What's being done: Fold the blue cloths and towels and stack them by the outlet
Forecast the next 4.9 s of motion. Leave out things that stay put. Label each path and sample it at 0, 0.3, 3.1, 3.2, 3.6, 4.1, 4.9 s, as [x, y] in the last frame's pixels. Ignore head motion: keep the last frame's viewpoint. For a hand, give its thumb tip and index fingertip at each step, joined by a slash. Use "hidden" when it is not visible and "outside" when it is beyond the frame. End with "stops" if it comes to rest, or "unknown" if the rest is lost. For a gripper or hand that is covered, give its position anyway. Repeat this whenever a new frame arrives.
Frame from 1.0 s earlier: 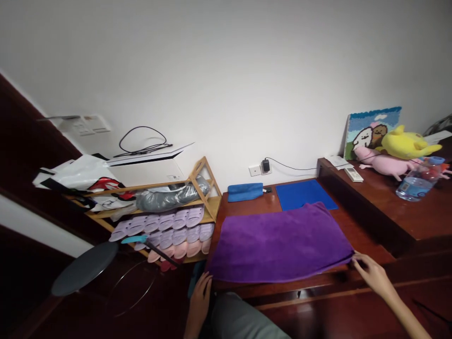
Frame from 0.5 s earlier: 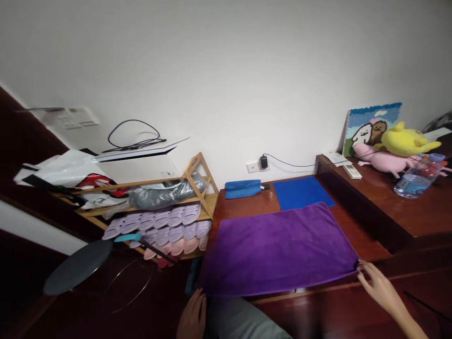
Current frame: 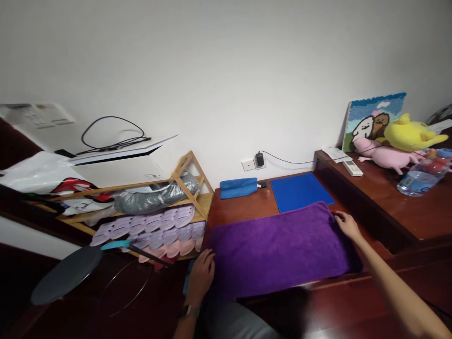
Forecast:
purple towel: [279, 252] [279, 251] [271, 250] [266, 252] [257, 259] [240, 268] [233, 268]
left hand: [211, 261]/[215, 255] [222, 235]/[222, 227] [351, 278]/[371, 271] unknown
right hand: [337, 217]/[335, 215] [327, 206]/[330, 210] [320, 195]/[319, 198] [315, 190]/[314, 191] [255, 188]/[255, 188] [216, 223]/[215, 224] [212, 230]/[210, 231]

